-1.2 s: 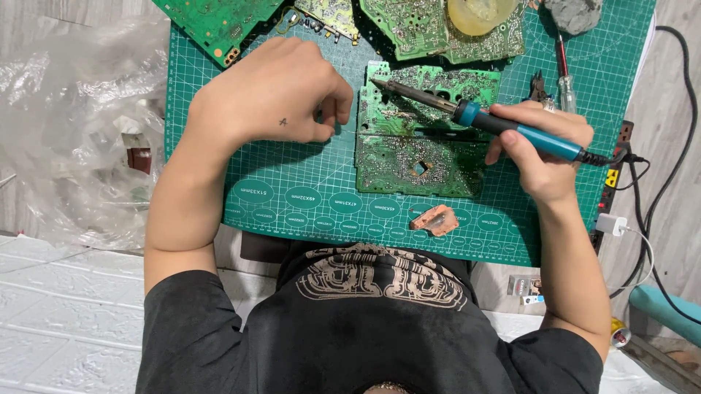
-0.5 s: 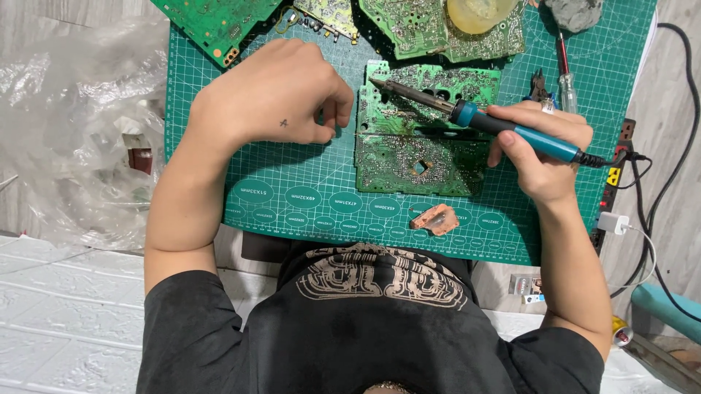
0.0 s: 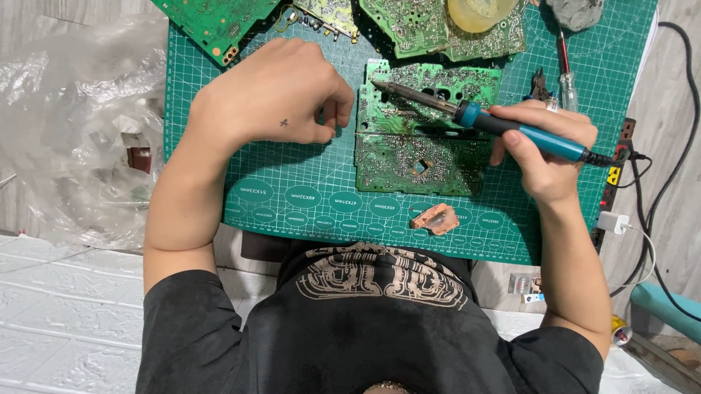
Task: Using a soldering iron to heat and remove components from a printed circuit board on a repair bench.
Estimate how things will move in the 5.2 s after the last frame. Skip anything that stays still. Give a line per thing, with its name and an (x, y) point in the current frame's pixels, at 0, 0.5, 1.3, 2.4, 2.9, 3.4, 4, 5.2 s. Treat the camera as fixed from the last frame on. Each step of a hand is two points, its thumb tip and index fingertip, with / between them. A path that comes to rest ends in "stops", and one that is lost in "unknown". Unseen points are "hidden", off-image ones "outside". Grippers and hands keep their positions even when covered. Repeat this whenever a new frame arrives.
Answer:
blue and black soldering iron: (491, 121) (488, 121) (534, 109) (546, 110) (542, 110) (540, 111) (547, 116) (548, 118)
left hand: (322, 123)/(331, 127) (321, 125)/(331, 127) (331, 120)/(346, 126) stops
right hand: (504, 130)/(492, 114) (501, 132)/(490, 112) (568, 111)/(546, 101) (583, 89)/(548, 102) (576, 91)/(543, 104) (574, 93)/(545, 102) (579, 107)/(554, 107) (579, 108)/(554, 111)

